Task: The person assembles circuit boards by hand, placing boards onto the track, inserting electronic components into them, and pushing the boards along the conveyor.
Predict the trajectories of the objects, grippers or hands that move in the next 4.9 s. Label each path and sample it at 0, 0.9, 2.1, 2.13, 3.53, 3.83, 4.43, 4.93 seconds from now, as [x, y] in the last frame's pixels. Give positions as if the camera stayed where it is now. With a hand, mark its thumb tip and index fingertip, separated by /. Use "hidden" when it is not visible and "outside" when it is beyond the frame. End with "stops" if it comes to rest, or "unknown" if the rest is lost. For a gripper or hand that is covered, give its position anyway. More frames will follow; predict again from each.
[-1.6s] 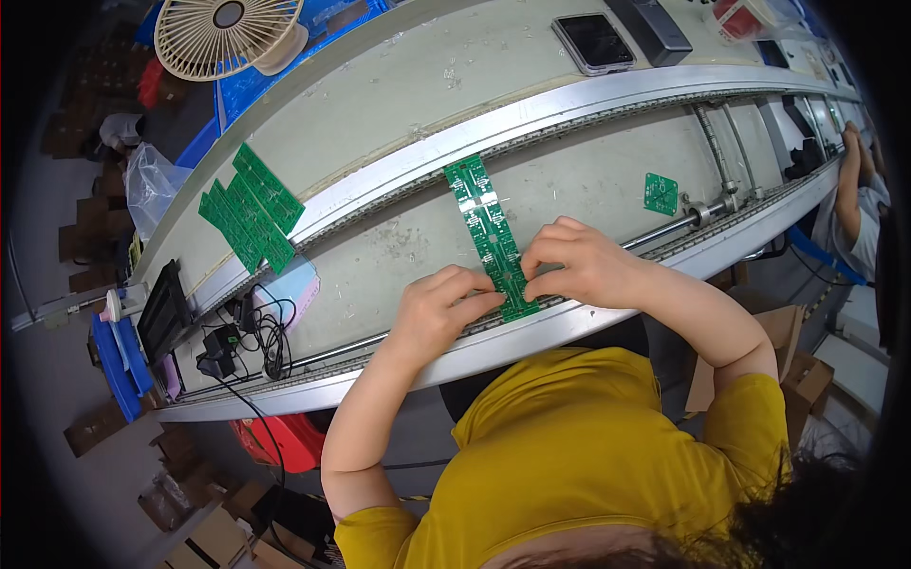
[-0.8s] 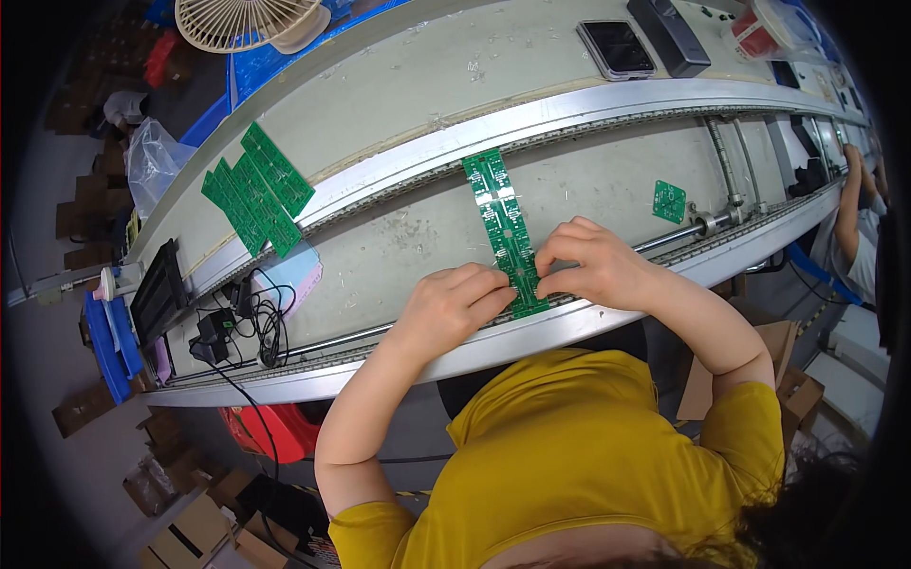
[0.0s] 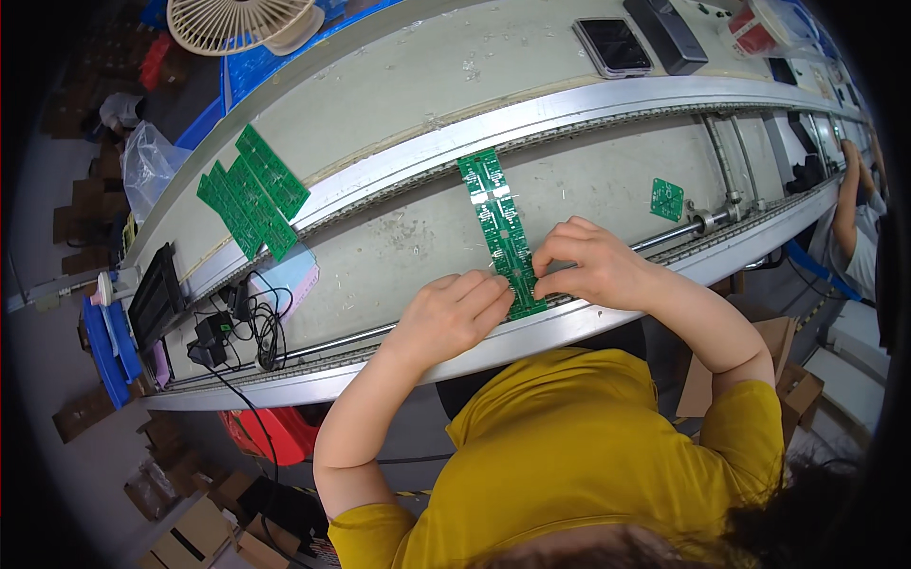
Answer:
long green circuit board: [501, 230] [509, 230] [506, 230] [506, 230] [519, 230] [594, 199] [713, 151] [763, 130]
long green circuit board: hidden hidden hidden hidden hidden [225, 211] [235, 205] [242, 202]
left hand: [495, 302]/[507, 291] [502, 300]/[510, 293] [504, 300]/[512, 291] [504, 300]/[512, 291] [347, 218]/[344, 218] [248, 196]/[237, 208] [250, 200]/[243, 220] [245, 202]/[243, 218]
right hand: [550, 291]/[544, 290] [560, 291]/[552, 294] [552, 300]/[540, 289] [552, 299]/[541, 287] [510, 216]/[533, 201] [580, 191]/[603, 177] [710, 153]/[724, 146] [766, 140]/[773, 135]

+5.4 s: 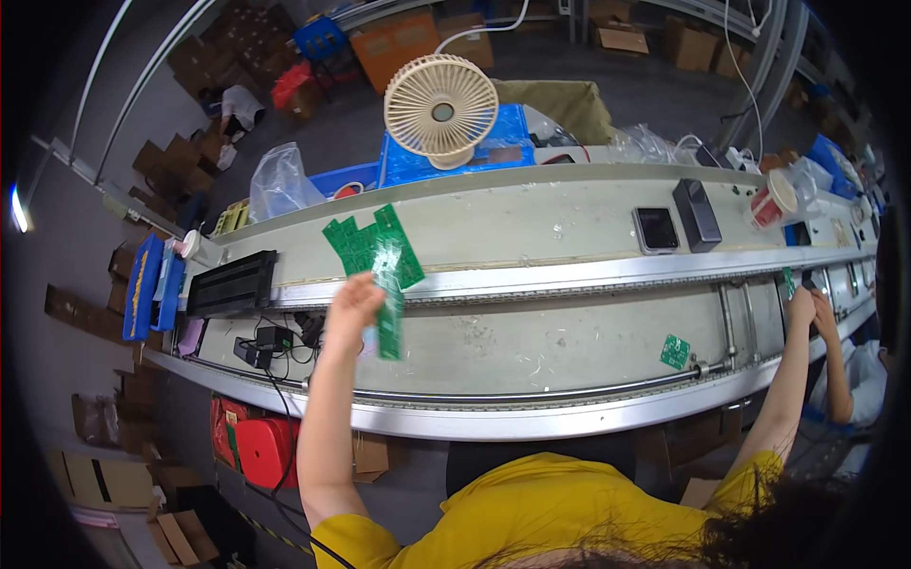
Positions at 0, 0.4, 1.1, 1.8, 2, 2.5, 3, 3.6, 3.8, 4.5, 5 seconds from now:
long green circuit board: [387, 300] [548, 354] stops
left hand: [379, 293]/[372, 275] [544, 350]/[536, 335] [550, 350]/[542, 337] [539, 339]/[529, 326] [519, 278]/[516, 269] [506, 239]/[505, 231] [477, 244]/[478, 235] [482, 247]/[482, 239] [486, 246]/[481, 239] [500, 254]/[499, 249] [528, 300]/[533, 295]
right hand: [796, 300]/[799, 300] [725, 262]/[731, 253] [569, 240]/[574, 240] [598, 240]/[597, 233] [600, 240]/[600, 235] [587, 303]/[583, 297] [577, 316]/[573, 314] [568, 319]/[568, 316] [569, 319]/[568, 316] [569, 318]/[567, 314] [589, 257]/[590, 253]

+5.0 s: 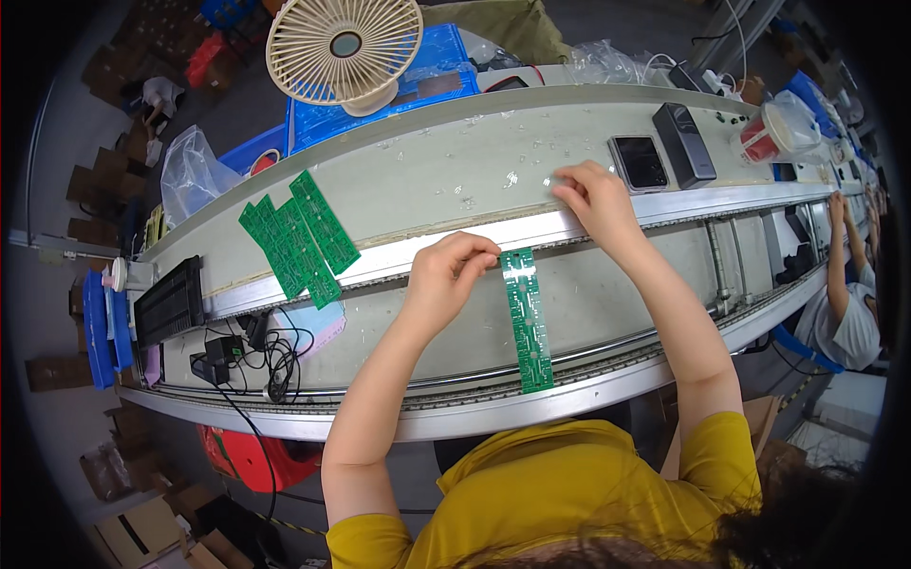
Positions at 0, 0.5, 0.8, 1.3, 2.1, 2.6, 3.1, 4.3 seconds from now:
left hand: [489, 261]/[494, 254] [495, 271]/[502, 268] [493, 272]/[500, 270] [493, 275]/[499, 268] [435, 196]/[429, 190] [448, 242]/[446, 235] [450, 245]/[451, 236] [485, 290]/[487, 282]
right hand: [557, 198]/[557, 192] [558, 187]/[557, 183] [559, 189]/[557, 183] [558, 208]/[552, 204] [559, 304]/[551, 297] [552, 307]/[542, 308] [552, 308]/[545, 308] [551, 317]/[541, 306]

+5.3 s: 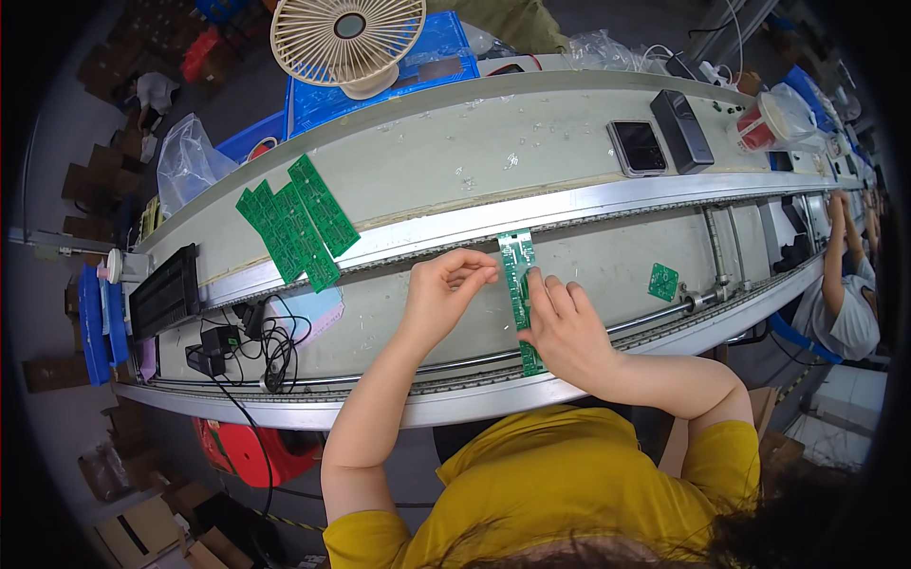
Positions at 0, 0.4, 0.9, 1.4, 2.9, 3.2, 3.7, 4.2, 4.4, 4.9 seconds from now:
left hand: [489, 276]/[492, 268] [490, 278]/[495, 272] [505, 288]/[508, 281] [504, 285]/[507, 279] [499, 289]/[510, 286] [498, 289]/[508, 286] [505, 295]/[516, 284] [462, 206]/[461, 199] [447, 168]/[447, 169] [445, 159]/[441, 154]
right hand: [531, 324]/[538, 292] [534, 313]/[536, 290] [533, 298]/[532, 291] [533, 301]/[535, 290] [535, 146]/[536, 141] [540, 149]/[539, 143] [552, 171]/[543, 165] [573, 293]/[566, 289] [570, 306]/[562, 302] [563, 313]/[556, 316]

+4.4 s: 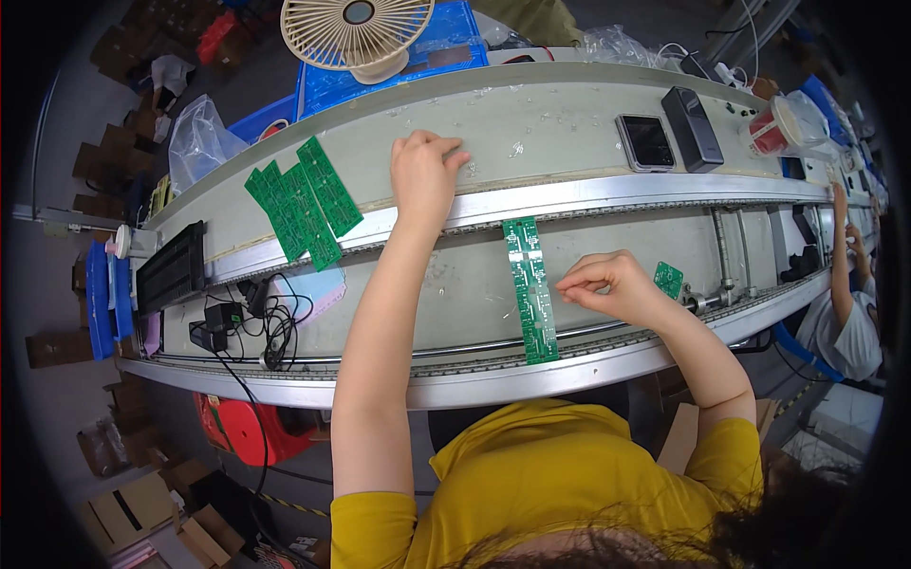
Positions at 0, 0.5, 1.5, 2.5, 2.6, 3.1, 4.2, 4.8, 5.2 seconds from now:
left hand: [455, 155]/[454, 156] [453, 146]/[449, 141] [462, 239]/[463, 229] [505, 297]/[512, 289] [508, 299]/[515, 293] [520, 310]/[525, 304] [504, 295]/[510, 292] [505, 311]/[518, 307] [504, 310]/[516, 307]
right hand: [571, 299]/[562, 294] [563, 306]/[555, 307] [561, 312]/[554, 312] [555, 320]/[546, 307] [554, 321]/[546, 307] [549, 323]/[545, 305] [573, 130]/[582, 131] [579, 145]/[575, 137] [577, 171]/[569, 163]

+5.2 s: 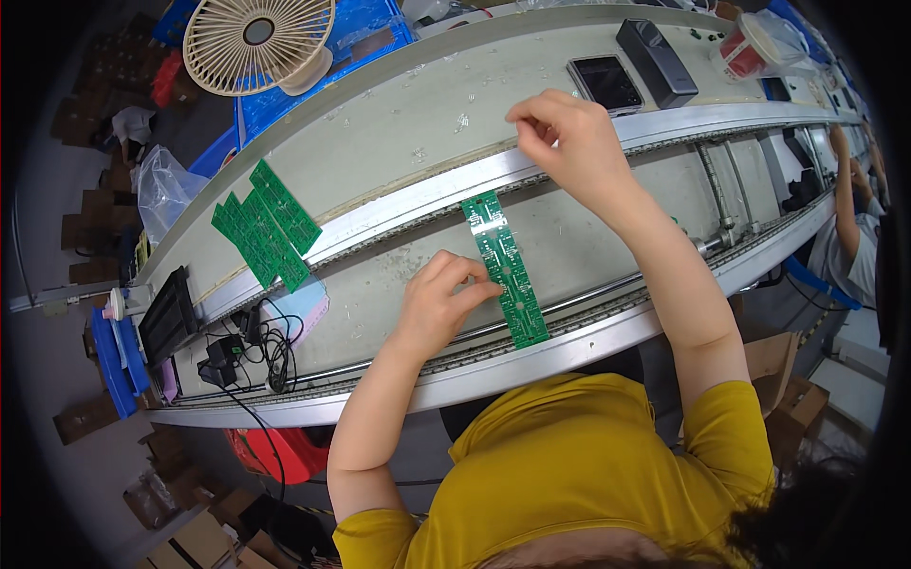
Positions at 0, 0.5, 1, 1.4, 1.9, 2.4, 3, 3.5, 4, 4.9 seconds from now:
left hand: [484, 294]/[494, 288] [490, 297]/[500, 285] [411, 150]/[405, 147] [401, 129]/[404, 127] [408, 173]/[412, 166] [446, 254]/[448, 244] [487, 319]/[491, 309] [487, 327]/[497, 321] [496, 327]/[510, 325] [494, 324]/[506, 324]
right hand: [529, 131]/[518, 125] [553, 266]/[539, 258] [562, 305]/[552, 303] [559, 322]/[549, 324] [558, 321]/[549, 321] [559, 321]/[548, 318] [517, 262]/[504, 249] [512, 263]/[497, 250] [506, 265]/[494, 252] [505, 267]/[493, 254]

